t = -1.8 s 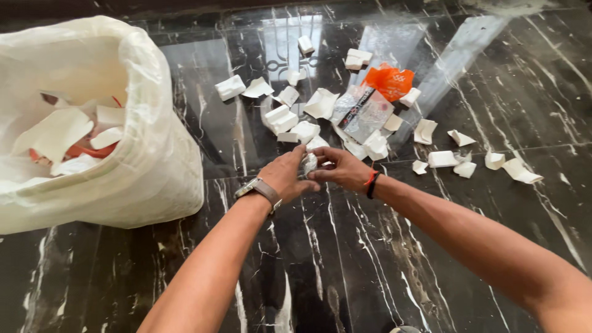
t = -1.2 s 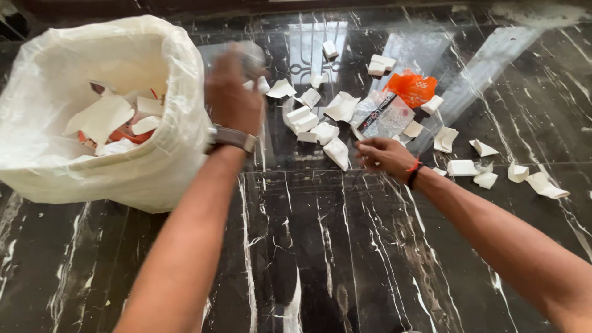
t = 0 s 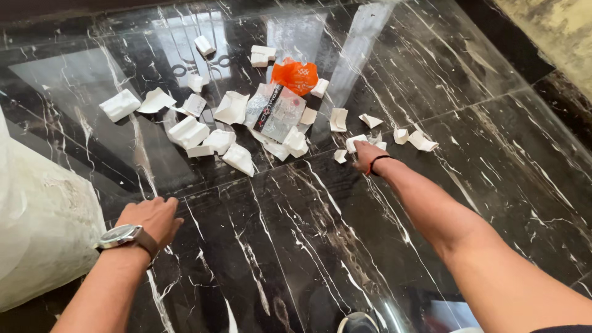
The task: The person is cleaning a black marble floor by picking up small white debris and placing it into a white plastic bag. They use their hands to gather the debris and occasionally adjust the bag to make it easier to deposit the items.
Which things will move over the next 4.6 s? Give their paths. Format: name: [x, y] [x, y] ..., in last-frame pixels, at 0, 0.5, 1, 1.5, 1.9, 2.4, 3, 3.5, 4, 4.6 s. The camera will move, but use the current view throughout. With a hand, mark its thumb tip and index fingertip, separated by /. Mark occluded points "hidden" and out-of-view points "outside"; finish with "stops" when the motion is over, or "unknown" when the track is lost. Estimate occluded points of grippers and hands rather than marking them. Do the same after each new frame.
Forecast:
small white paper scrap: [340, 156] [327, 169] [251, 192] [66, 171] outside hidden hidden hidden hidden hidden
long curved paper cup piece: [423, 142] [423, 142] [423, 142] [423, 142] [423, 142] [423, 142] [423, 142] [423, 142] [422, 140] [234, 157]
left hand: [181, 221]/[168, 213] [189, 223]/[178, 214] [222, 218]/[206, 200] [178, 157]/[170, 144] outside [109, 159]/[96, 144] [171, 217]/[158, 210] [177, 205]/[166, 201] [190, 198]/[180, 193] [236, 188]/[218, 166]
right hand: [353, 166]/[355, 146] [332, 180]/[325, 166] [255, 187]/[257, 184] [231, 154]/[228, 157] [291, 149]/[293, 152] [312, 164]/[315, 157] [364, 158]/[370, 131] [418, 160]/[426, 145] [408, 156]/[413, 155] [237, 149]/[243, 162]

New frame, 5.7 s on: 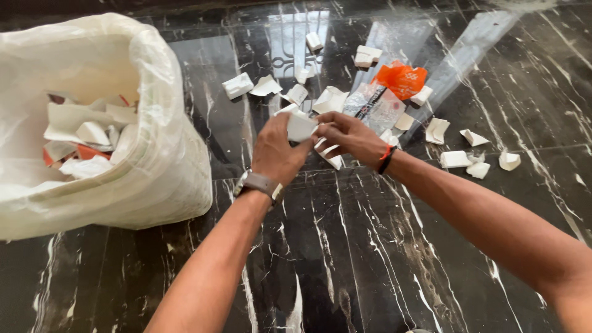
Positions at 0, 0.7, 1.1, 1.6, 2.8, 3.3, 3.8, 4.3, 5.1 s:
thin greyish paper scrap: [475, 158] [475, 158] [475, 158] hidden [477, 141] [317, 143] [317, 155] [322, 155] [306, 146]
left hand: [311, 135]/[295, 117] [118, 85]/[7, 61] [280, 180]/[273, 164] [265, 191]/[259, 180] [277, 191]/[269, 180] [318, 170]/[298, 137] [321, 169]/[312, 145] [319, 164]/[318, 151] [305, 143]/[302, 133]
right hand: [323, 131]/[316, 129] [396, 165]/[402, 159] [408, 162]/[413, 158] [481, 161]/[489, 148] [464, 159]/[471, 146] [323, 143]/[326, 128] [323, 150]/[322, 145] [324, 149]/[319, 147] [319, 153]/[313, 139]

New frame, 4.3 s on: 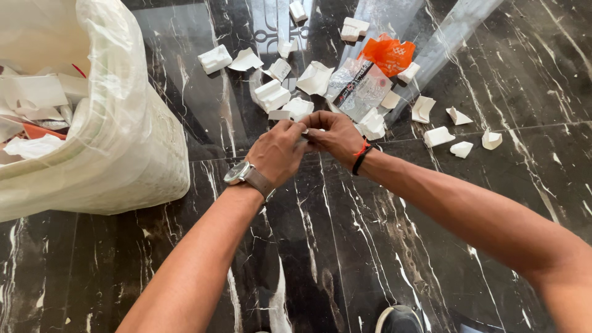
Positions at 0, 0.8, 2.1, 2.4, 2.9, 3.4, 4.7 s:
thin greyish paper scrap: [304, 135] [288, 124] hidden [4, 36] hidden hidden hidden
left hand: [301, 144]/[300, 130] [286, 121]/[283, 110] [234, 65]/[239, 67] [22, 35]/outside [240, 125]/[244, 111] [246, 158]/[239, 149] [254, 163]/[246, 155]
right hand: [307, 128]/[302, 125] [301, 132]/[295, 117] [315, 87]/[305, 99] [342, 87]/[336, 102] [370, 139]/[378, 136] [392, 144]/[398, 141] [370, 149]/[372, 131]

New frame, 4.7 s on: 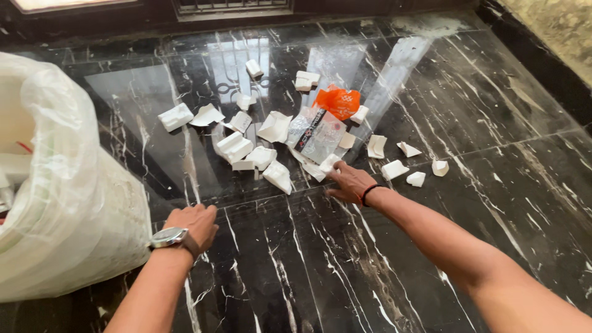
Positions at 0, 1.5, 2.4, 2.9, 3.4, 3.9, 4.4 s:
broken white foam chunk: [329, 165] [250, 171] outside stops
rectangular white foam block: [394, 170] [394, 170] [394, 170] [394, 170] [394, 170] [379, 184] [346, 196]
left hand: [215, 228]/[207, 220] [245, 181]/[230, 158] [131, 141]/[97, 130] [208, 238]/[200, 228] [194, 257]/[183, 247] [207, 248]/[198, 238] [218, 240]/[209, 226]
right hand: [330, 193]/[329, 176] [269, 183]/[265, 168] [335, 191]/[335, 186] [354, 186]/[356, 180] [394, 181]/[399, 162] [378, 191]/[384, 166] [348, 200]/[339, 183]

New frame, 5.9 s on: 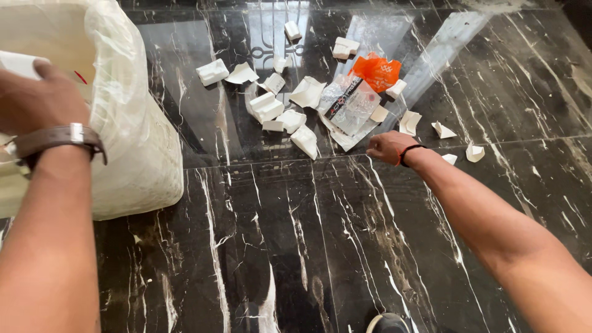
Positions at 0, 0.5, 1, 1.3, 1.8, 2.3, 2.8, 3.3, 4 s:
rectangular white foam block: [22, 65] [27, 82] stops
small white foam wedge: [450, 159] [450, 159] [450, 159] [450, 159] [451, 156] [340, 161] hidden hidden hidden
left hand: [34, 71]/[8, 72] [224, 163]/[215, 149] [234, 172]/[224, 163] [229, 174]/[221, 163] [245, 173]/[235, 166] [269, 173]/[266, 151] [277, 129]/[280, 121] outside [247, 178]/[244, 164]
right hand: [370, 153]/[374, 148] [372, 155]/[377, 151] [390, 149]/[393, 138] [436, 162]/[446, 143] [427, 177]/[435, 159] [335, 173]/[335, 148] [305, 145]/[300, 128] [348, 139]/[348, 139] [376, 162]/[380, 153]

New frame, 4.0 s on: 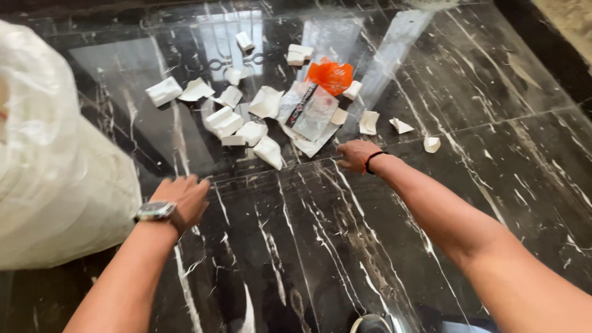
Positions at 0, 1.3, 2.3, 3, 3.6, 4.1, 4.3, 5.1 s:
curled paper cup piece: [432, 144] hidden [249, 156] [253, 147] [249, 144] [246, 149] [255, 154] [248, 153]
left hand: [206, 202]/[201, 189] [218, 179]/[215, 168] [230, 163]/[232, 144] [236, 163]/[237, 136] [237, 162]/[240, 139] [229, 159]/[228, 155] [231, 160]/[229, 156] [230, 164]/[232, 142]
right hand: [339, 164]/[342, 154] [370, 125]/[383, 112] [241, 150]/[237, 154] [251, 149]/[247, 155] [247, 151]/[236, 127] [246, 159]/[232, 132] [249, 165]/[238, 149] [250, 147]/[240, 145]

